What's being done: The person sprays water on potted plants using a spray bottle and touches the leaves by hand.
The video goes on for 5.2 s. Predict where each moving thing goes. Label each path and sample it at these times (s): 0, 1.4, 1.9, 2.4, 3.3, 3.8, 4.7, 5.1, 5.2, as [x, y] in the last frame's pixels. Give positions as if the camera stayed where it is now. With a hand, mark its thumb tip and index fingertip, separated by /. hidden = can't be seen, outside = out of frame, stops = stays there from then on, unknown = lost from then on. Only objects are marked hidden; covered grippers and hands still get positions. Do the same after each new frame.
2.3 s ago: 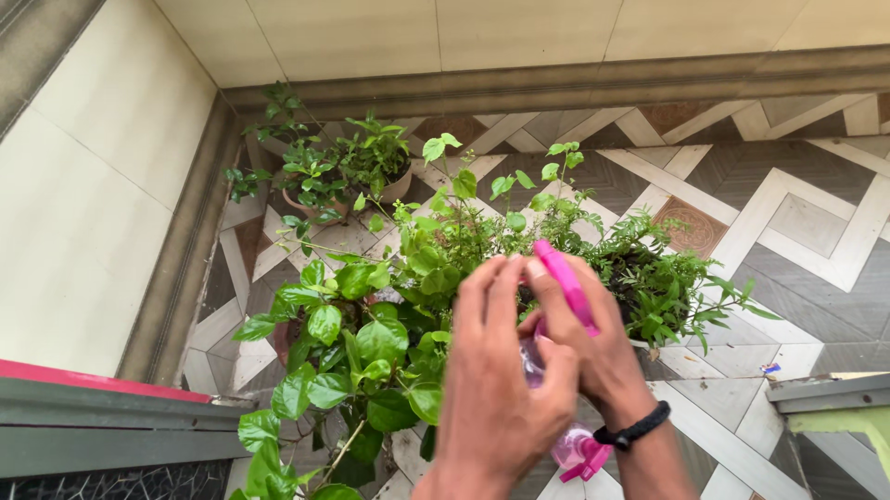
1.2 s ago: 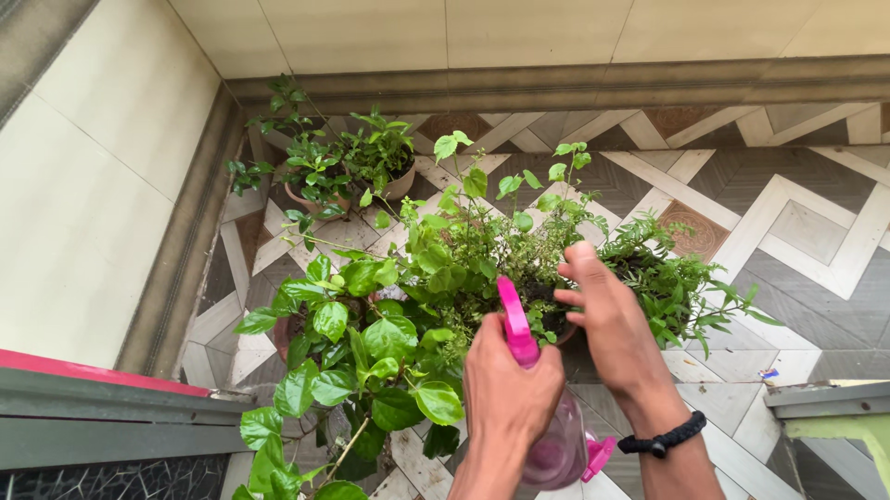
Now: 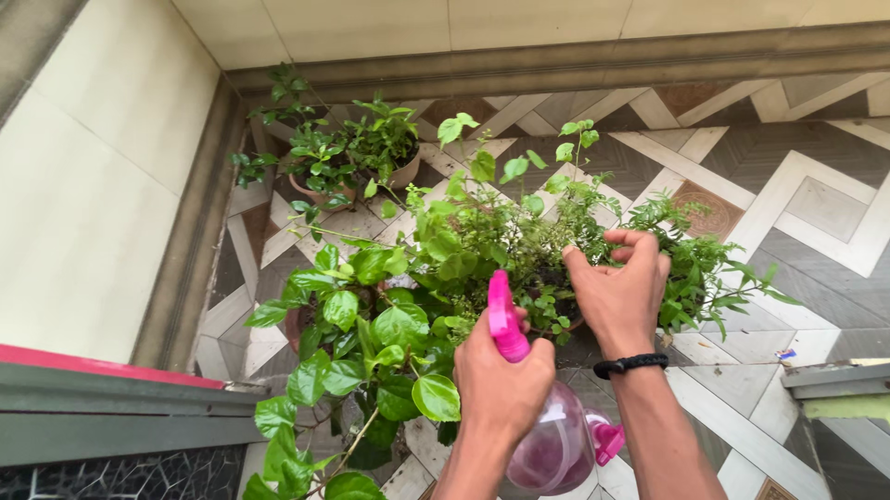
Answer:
pink spray bottle: [538, 407] [393, 446] [359, 416] [363, 416] [385, 428] [390, 427] [386, 406] stops
left hand: [537, 336]/[515, 317] [374, 380]/[378, 374] [341, 365]/[345, 350] [343, 360]/[360, 341] [372, 372]/[390, 354] [375, 368]/[389, 357] [368, 355]/[383, 340] [371, 357]/[383, 344] [367, 354]/[381, 336]
right hand: [572, 251]/[612, 240] [386, 335]/[393, 306] [390, 325]/[389, 297] [388, 289]/[386, 279] [375, 299]/[384, 298] [391, 292]/[411, 278] [378, 317]/[384, 304] [385, 318]/[398, 279] [389, 314]/[400, 286]

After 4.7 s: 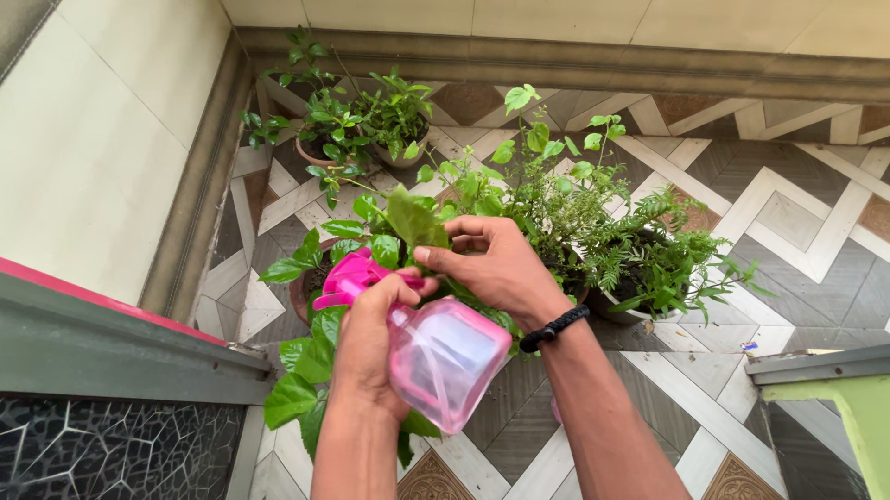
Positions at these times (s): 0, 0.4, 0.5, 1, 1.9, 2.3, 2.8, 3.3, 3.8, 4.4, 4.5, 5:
pink spray bottle: [424, 343] [428, 353] [426, 348] [420, 346] [451, 377] [447, 367] [433, 355] [383, 344] [441, 346] [525, 331] [532, 334] [592, 335]
left hand: [410, 292]/[421, 280] [413, 294]/[423, 283] [411, 289]/[422, 275] [411, 290]/[424, 277] [444, 295]/[431, 306] [440, 291]/[446, 286] [418, 287]/[430, 285] [362, 273]/[367, 248] [431, 263]/[431, 248] [489, 254]/[500, 272] [496, 256]/[507, 281] [576, 247]/[542, 239]
right hand: [420, 256]/[422, 246] [426, 258]/[435, 223] [428, 256]/[435, 232] [442, 244]/[449, 238] [469, 216]/[455, 221] [458, 227]/[452, 231] [465, 227]/[462, 233] [488, 207]/[486, 210] [517, 202]/[507, 203] [517, 231]/[493, 243] [520, 244]/[489, 250] [530, 258]/[496, 234]

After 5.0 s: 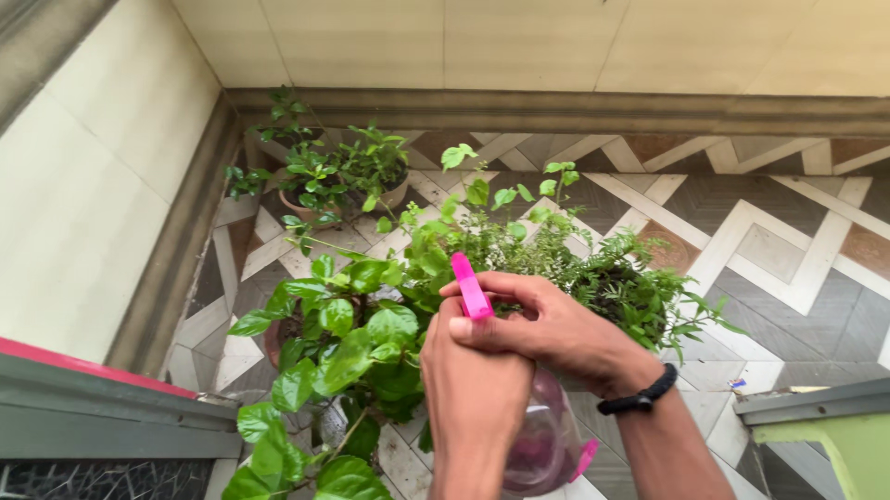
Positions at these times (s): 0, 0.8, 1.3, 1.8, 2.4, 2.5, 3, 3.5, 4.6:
pink spray bottle: [528, 403] [577, 345] [585, 379] [588, 392] [598, 386] [594, 383] [602, 391] [598, 399] [599, 398]
left hand: [512, 316]/[486, 306] [486, 297]/[489, 285] [503, 319]/[501, 309] [512, 334]/[506, 320] [530, 304]/[530, 250] [537, 315]/[539, 279] [508, 306]/[502, 301] [504, 304]/[499, 295] [497, 301]/[494, 293]
right hand: [459, 332]/[442, 302] [614, 247]/[576, 269] [594, 265]/[561, 299] [597, 268]/[565, 320] [594, 270]/[560, 310] [588, 275]/[556, 317] [581, 281]/[551, 325] [588, 283]/[567, 339] [587, 281]/[565, 334]

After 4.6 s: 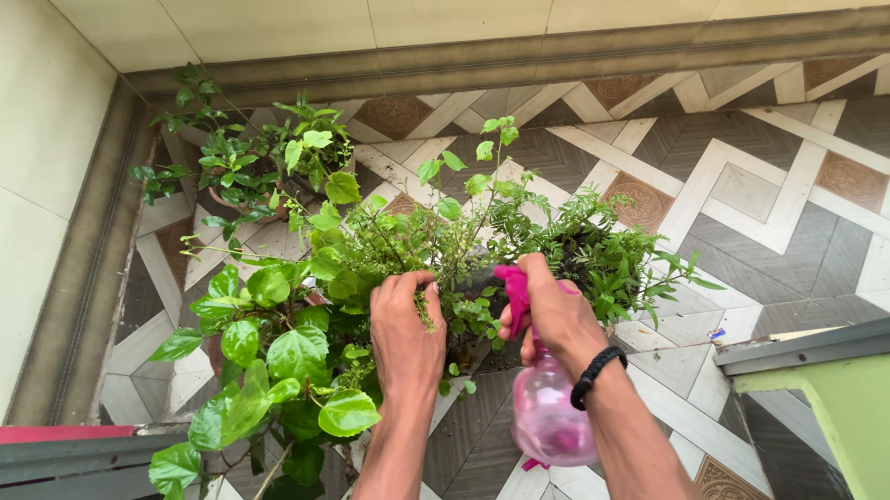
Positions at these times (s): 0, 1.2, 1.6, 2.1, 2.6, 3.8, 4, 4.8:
pink spray bottle: [547, 383] [537, 372] [520, 374] [530, 378] [537, 376] [496, 391] [472, 453] [398, 477]
left hand: [429, 286]/[425, 277] [445, 287]/[441, 278] [459, 281]/[441, 265] [428, 272]/[426, 274] [431, 275]/[430, 276] [354, 392]/[311, 331] [342, 402]/[318, 348] [264, 366]/[237, 336]
right hand: [526, 253]/[507, 314] [520, 240]/[489, 303] [489, 254]/[476, 313] [503, 252]/[481, 314] [514, 253]/[490, 302] [426, 292]/[427, 320] [395, 330]/[407, 375] [342, 338]/[353, 410]

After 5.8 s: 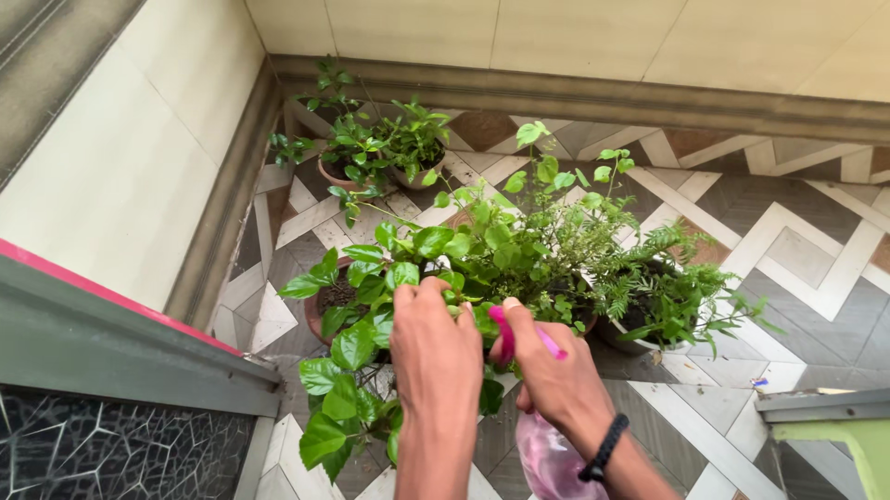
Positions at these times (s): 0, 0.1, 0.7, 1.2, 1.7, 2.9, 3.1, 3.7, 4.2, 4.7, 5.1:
pink spray bottle: [547, 428] [553, 429] [532, 429] [533, 406] [543, 406] [554, 408] [554, 403] [558, 394] stops
left hand: [462, 308]/[438, 289] [464, 307]/[440, 290] [466, 299]/[445, 285] [464, 294]/[443, 277] [458, 289]/[422, 273] [472, 291]/[421, 272] [472, 294]/[422, 272] [475, 299]/[426, 273] [448, 281]/[440, 296] [448, 297]/[446, 289] [451, 304]/[454, 276]
right hand: [513, 302]/[506, 369] [511, 302]/[509, 370] [490, 302]/[498, 356] [524, 280]/[511, 357] [536, 280]/[516, 354] [520, 285]/[530, 349] [526, 277]/[531, 351] [535, 269]/[527, 347] [533, 264]/[524, 339] [531, 264]/[516, 336] [528, 266]/[515, 334]

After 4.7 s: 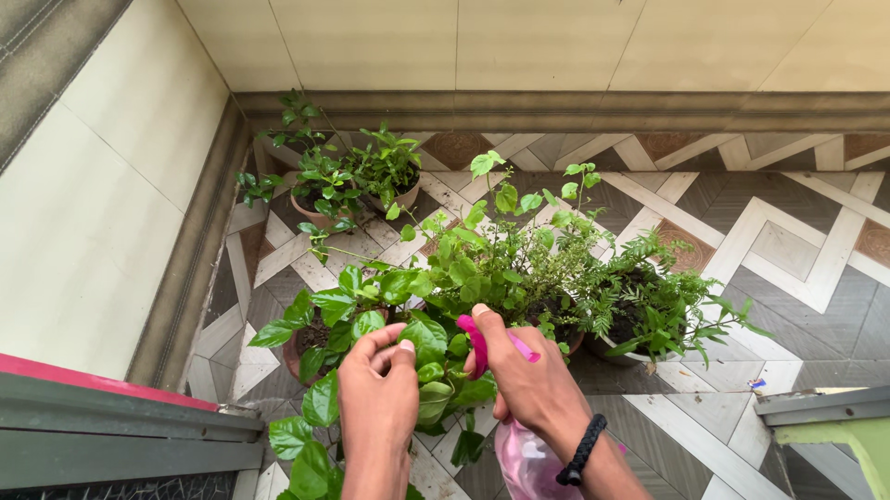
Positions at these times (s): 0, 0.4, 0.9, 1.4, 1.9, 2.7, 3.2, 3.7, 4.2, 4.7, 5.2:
pink spray bottle: [523, 433] [523, 435] [535, 430] [556, 434] [565, 423] [597, 418] [615, 414] [610, 413] [607, 409] [608, 412] [612, 403]
left hand: [407, 343]/[406, 332] [410, 351]/[412, 320] [406, 350]/[407, 318] [389, 349]/[384, 317] [394, 345]/[386, 315] [403, 339]/[394, 316] stops
right hand: [484, 305]/[478, 380] [480, 308]/[476, 379] [497, 298]/[494, 377] [506, 304]/[512, 382] [509, 299]/[512, 364] [570, 277]/[554, 356] [594, 275]/[577, 348] [584, 276]/[569, 347] [587, 277]/[569, 345] [575, 286]/[557, 348] [589, 278]/[566, 335]

